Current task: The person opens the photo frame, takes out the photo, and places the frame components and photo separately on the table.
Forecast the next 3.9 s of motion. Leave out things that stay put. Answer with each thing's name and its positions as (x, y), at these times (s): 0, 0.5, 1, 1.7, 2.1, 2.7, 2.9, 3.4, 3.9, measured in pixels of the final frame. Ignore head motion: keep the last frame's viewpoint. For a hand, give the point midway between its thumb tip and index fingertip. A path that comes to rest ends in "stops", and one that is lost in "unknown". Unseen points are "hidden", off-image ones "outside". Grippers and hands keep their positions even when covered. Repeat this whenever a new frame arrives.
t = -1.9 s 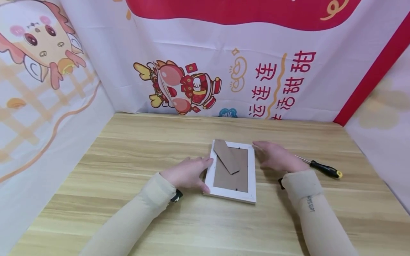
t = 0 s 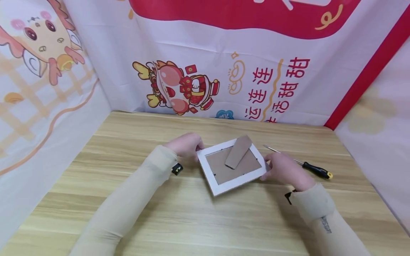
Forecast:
black and yellow screwdriver: (300, 163) (300, 163) (300, 163) (300, 163) (300, 163) (300, 164) (302, 167) (313, 150) (285, 156)
left hand: (197, 158) (204, 154) (206, 151) (209, 168) (209, 173) (209, 174) unknown
right hand: (257, 172) (256, 185) (256, 188) (298, 161) (308, 166) (306, 171) (307, 175) (308, 154) (283, 160)

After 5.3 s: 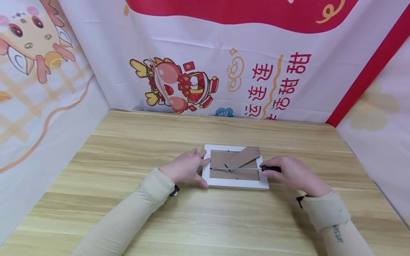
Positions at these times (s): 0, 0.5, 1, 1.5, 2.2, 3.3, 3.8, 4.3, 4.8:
black and yellow screwdriver: (255, 169) (253, 168) (253, 168) (243, 158) (257, 157) (251, 163) (236, 153) (219, 150) (217, 151)
right hand: (258, 170) (256, 170) (256, 169) (249, 164) (260, 162) (254, 168) (240, 157) (221, 148) (208, 146)

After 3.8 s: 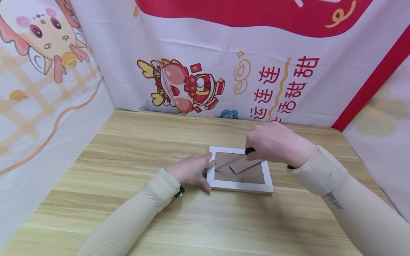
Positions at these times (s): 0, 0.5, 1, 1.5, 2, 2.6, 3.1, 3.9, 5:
black and yellow screwdriver: (242, 156) (225, 153) (223, 153) (221, 154) (236, 145) (227, 150) (243, 141) (268, 127) (328, 165)
right hand: (246, 159) (227, 150) (214, 147) (222, 146) (241, 147) (228, 147) (214, 146) (270, 131) (327, 169)

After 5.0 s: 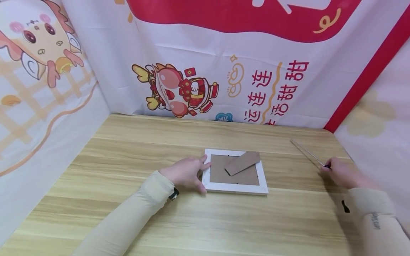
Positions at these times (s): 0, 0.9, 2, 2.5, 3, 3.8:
white picture frame: (234, 171) (234, 171) (235, 159) (242, 145) (240, 143) (237, 142)
black and yellow screwdriver: (320, 164) (325, 171) stops
brown backing board with stand: (234, 170) (234, 170) (235, 158) (238, 151) (242, 166) hidden
left hand: (206, 177) (208, 172) (209, 145) (210, 143) (202, 130) (209, 140)
right hand: (319, 169) (295, 157) (252, 158) (258, 151) (265, 148) (268, 134)

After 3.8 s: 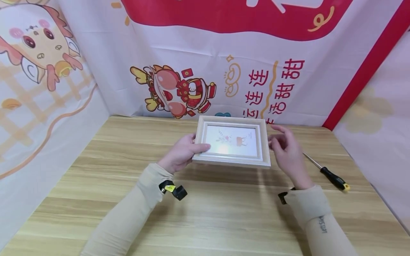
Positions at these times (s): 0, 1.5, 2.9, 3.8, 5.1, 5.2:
white picture frame: (232, 141) (232, 158) (262, 127) (259, 137) stops
brown backing board with stand: hidden (230, 174) (238, 184) stops
deer photo: (231, 140) (229, 164) (229, 168) stops
clear plastic pane: (231, 140) (230, 164) (228, 168) stops
left hand: (206, 139) (206, 161) (206, 146) (192, 174) (196, 171) (197, 171)
right hand: (265, 132) (251, 155) (281, 127) (278, 140) (241, 154) (237, 157)

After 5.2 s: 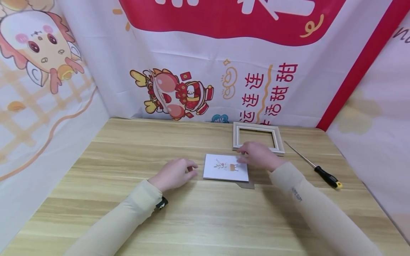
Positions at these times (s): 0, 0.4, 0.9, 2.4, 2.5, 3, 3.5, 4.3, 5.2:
clear plastic pane: (226, 167) (226, 168) (226, 166) (265, 153) (271, 160) (280, 174) (279, 174) hidden hidden
left hand: (195, 171) (195, 170) (195, 170) (194, 163) (195, 163) (204, 162) (208, 163) (213, 165) (212, 153)
right hand: (234, 157) (228, 162) (229, 162) (272, 154) (278, 159) (291, 181) (292, 186) (295, 181) (292, 179)

